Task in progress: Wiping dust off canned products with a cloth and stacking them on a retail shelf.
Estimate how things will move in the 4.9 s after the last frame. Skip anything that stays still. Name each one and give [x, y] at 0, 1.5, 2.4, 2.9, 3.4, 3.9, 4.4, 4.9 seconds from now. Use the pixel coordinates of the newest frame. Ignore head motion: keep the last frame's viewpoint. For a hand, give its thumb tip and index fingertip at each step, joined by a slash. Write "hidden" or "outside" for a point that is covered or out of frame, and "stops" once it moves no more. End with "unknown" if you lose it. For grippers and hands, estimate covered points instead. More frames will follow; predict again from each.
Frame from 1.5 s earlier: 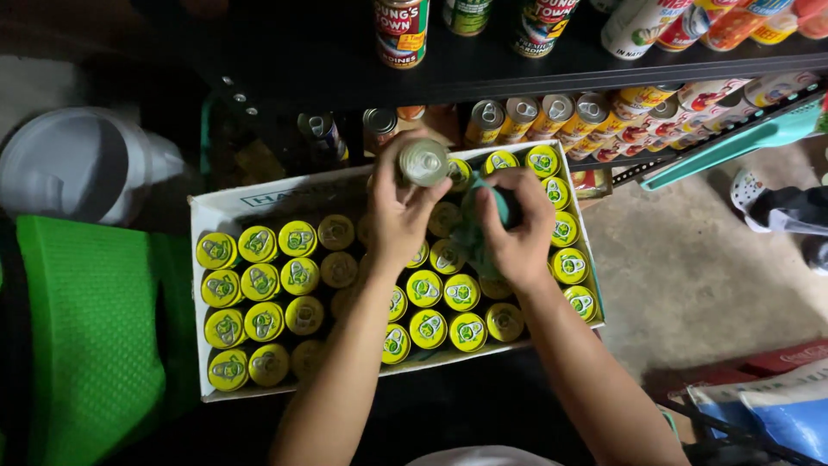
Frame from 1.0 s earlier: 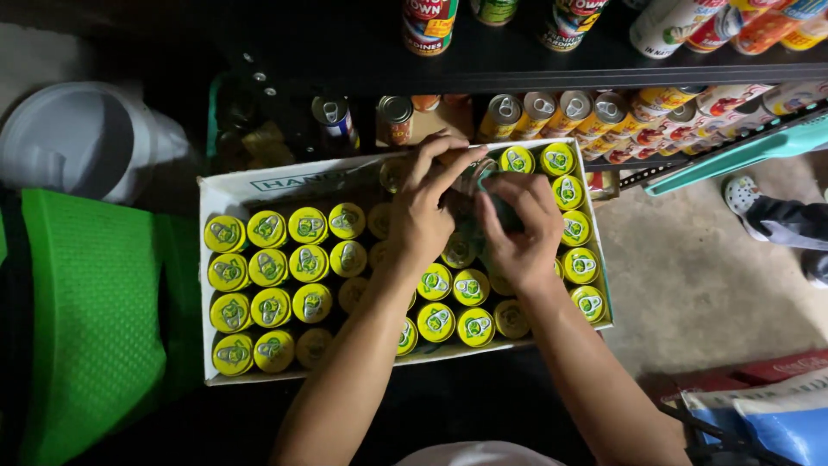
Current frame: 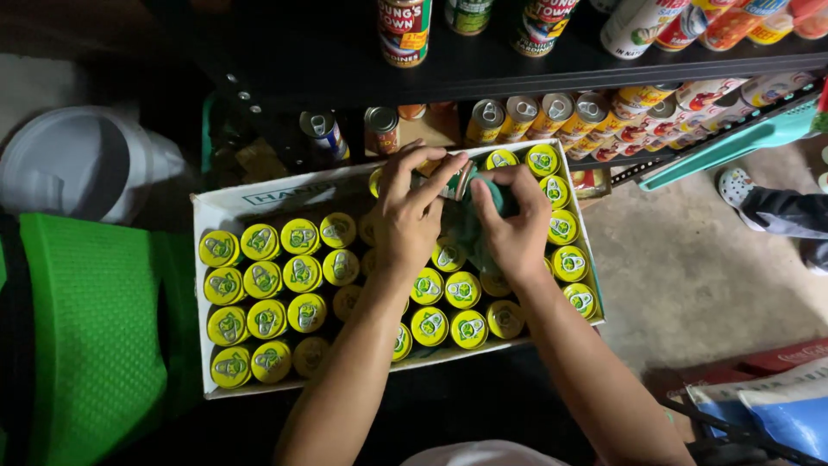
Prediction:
teal cloth: [471, 217] [486, 242] [459, 259] stops
Young's Town sardine can: [446, 177] [450, 170] outside outside outside stops
stack of Young's Town sardine cans: [404, 32] [404, 32] [404, 32] [404, 32] [404, 32] [404, 32] outside outside
left hand: [439, 180]/[471, 155] [406, 147]/[448, 132] [594, 99]/[593, 34] [541, 135]/[591, 55] [536, 137]/[589, 53] [439, 96]/[371, 2] [355, 82]/[307, 14] outside
right hand: [476, 187]/[482, 184] [510, 213]/[509, 197] outside outside outside [488, 128]/[484, 63] [395, 112]/[371, 70] [362, 84]/[356, 63]

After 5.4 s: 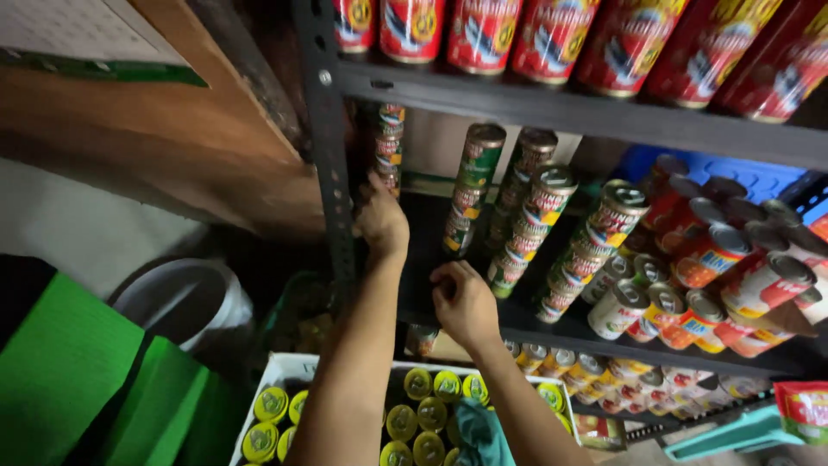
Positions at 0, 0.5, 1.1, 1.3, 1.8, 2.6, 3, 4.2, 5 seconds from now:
stack of green sardine cans: [471, 190] [471, 190] [476, 198] [449, 199] [391, 180] [382, 160] [383, 159] [378, 98] [378, 98]
left hand: [379, 177]/[365, 177] [396, 205]/[368, 183] [449, 254]/[444, 216] [445, 254]/[419, 223] [398, 232]/[376, 215] [388, 213]/[374, 206] [392, 218]/[371, 208] [438, 264]/[429, 231] [465, 274]/[475, 241]
right hand: [437, 296]/[434, 284] [440, 286]/[444, 267] [443, 291]/[451, 271] [443, 297]/[439, 285] [439, 305]/[431, 290] [436, 303]/[428, 290] [435, 304]/[427, 290] [459, 289]/[449, 287] [486, 287]/[522, 257]

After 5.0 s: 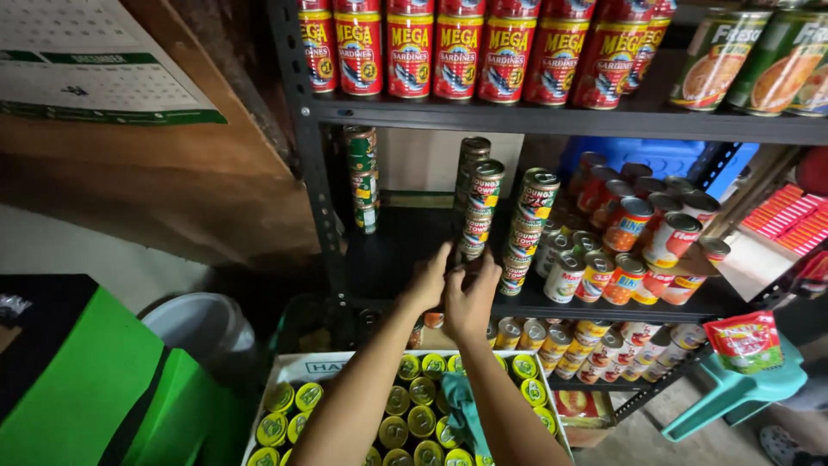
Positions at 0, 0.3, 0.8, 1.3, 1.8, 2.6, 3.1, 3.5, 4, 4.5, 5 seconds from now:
stack of Young's Town sardine cans: [477, 216] [445, 212] [373, 207] [363, 189] [362, 189] [360, 191] [361, 144] stops
stack of green Young's Town cans: [467, 175] [467, 175] [467, 175] [467, 175] [467, 175] [463, 191] [456, 193] [424, 206] [377, 213] [359, 208] [358, 205]
left hand: [444, 271]/[450, 243] [437, 266]/[425, 243] [385, 259]/[365, 247] [376, 243]/[358, 236] [374, 242]/[361, 237] [370, 248]/[355, 239] [365, 253]/[354, 245] [387, 287]/[356, 259] [364, 276]/[330, 249] [370, 281]/[366, 275] [370, 280]/[367, 274]
right hand: [458, 274]/[485, 246] [443, 273]/[453, 246] [418, 288]/[410, 273] [418, 285]/[409, 275] [423, 281]/[417, 272] [442, 251]/[459, 257] [447, 252]/[458, 253] [422, 268]/[443, 258] [379, 279]/[397, 259] [360, 271]/[379, 250] [360, 271]/[379, 251]

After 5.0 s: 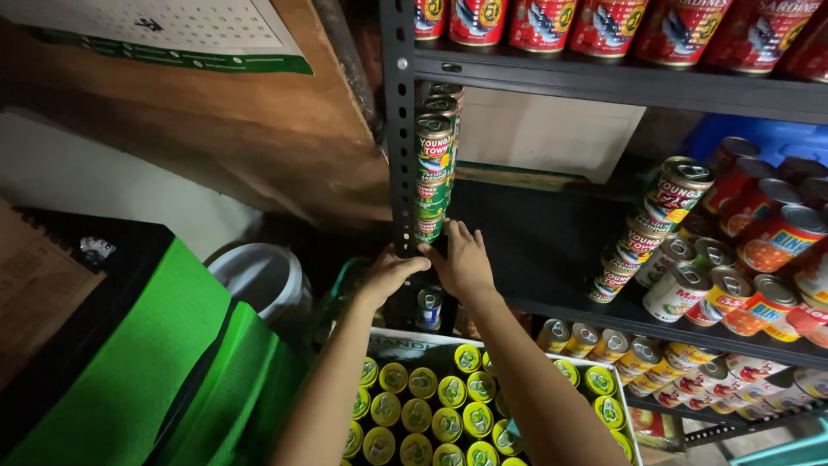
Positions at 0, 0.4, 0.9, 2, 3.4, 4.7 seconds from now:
Young's Town sardine can: [677, 190] [677, 190] [677, 190] [677, 190] [592, 185] [434, 170]
short stack of Young's Town cans: [626, 260] [626, 260] [626, 260] [626, 260] [560, 245] [429, 234]
left hand: [433, 263]/[430, 254] [435, 263]/[430, 249] [436, 263]/[433, 249] [432, 258]/[428, 253] [427, 257]/[422, 272] [424, 243]/[405, 239]
right hand: [422, 248]/[444, 229] [419, 246]/[445, 233] [420, 247]/[444, 233] [452, 264]/[466, 238] [538, 278]/[563, 258] [425, 280]/[440, 253]

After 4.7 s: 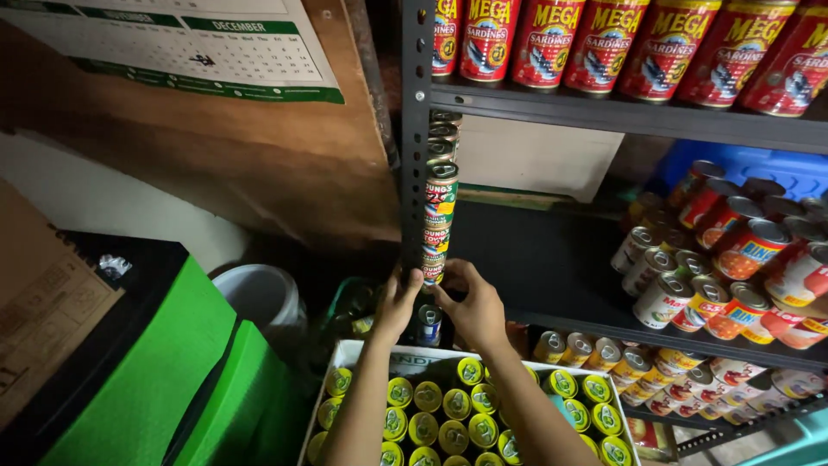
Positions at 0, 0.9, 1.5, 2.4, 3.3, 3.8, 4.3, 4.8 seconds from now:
teal cloth: [561, 410] [561, 410] [561, 410] [580, 373] [599, 365] [541, 354] [541, 356] [545, 365]
Young's Town sardine can: [441, 188] [439, 185] [451, 214] stops
green can with yellow lid: hidden hidden hidden [437, 385] [524, 379] [506, 360] stops
left hand: [430, 257]/[410, 256] [430, 262]/[410, 258] [427, 270]/[411, 264] [453, 396]/[445, 374] [510, 342]/[528, 350] [493, 333]/[512, 341] [501, 349]/[524, 364] [490, 346]/[504, 354]
right hand: [431, 293]/[444, 267] [427, 287]/[441, 263] [435, 288]/[447, 268] [553, 417]/[565, 379] [574, 399]/[590, 382] [512, 395]/[529, 388] [508, 399]/[514, 385] [501, 403]/[516, 391]

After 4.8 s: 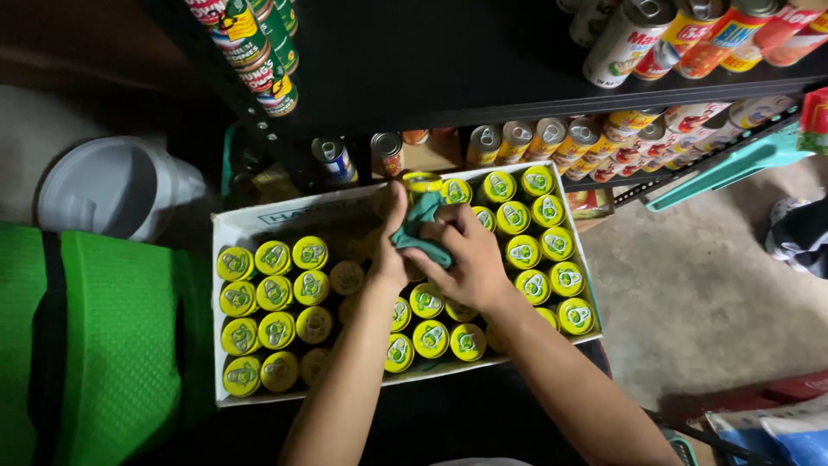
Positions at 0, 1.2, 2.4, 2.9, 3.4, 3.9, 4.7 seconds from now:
teal cloth: [422, 232] [464, 223] [456, 215] [464, 219] [467, 224] [469, 215] [456, 217]
green can with yellow lid: [422, 197] [435, 219] [421, 184] [417, 193] [421, 194] [412, 191] [424, 196]
left hand: [391, 183]/[415, 184] [421, 195]/[434, 190] [404, 181]/[427, 183] [402, 190]/[419, 184] [408, 194]/[427, 194] [424, 195]/[414, 163] [414, 196]/[443, 177]
right hand: [407, 254]/[422, 235] [453, 220]/[473, 211] [443, 220]/[447, 206] [457, 204]/[461, 192] [461, 203]/[466, 195] [461, 198]/[469, 193] [439, 213]/[444, 202]

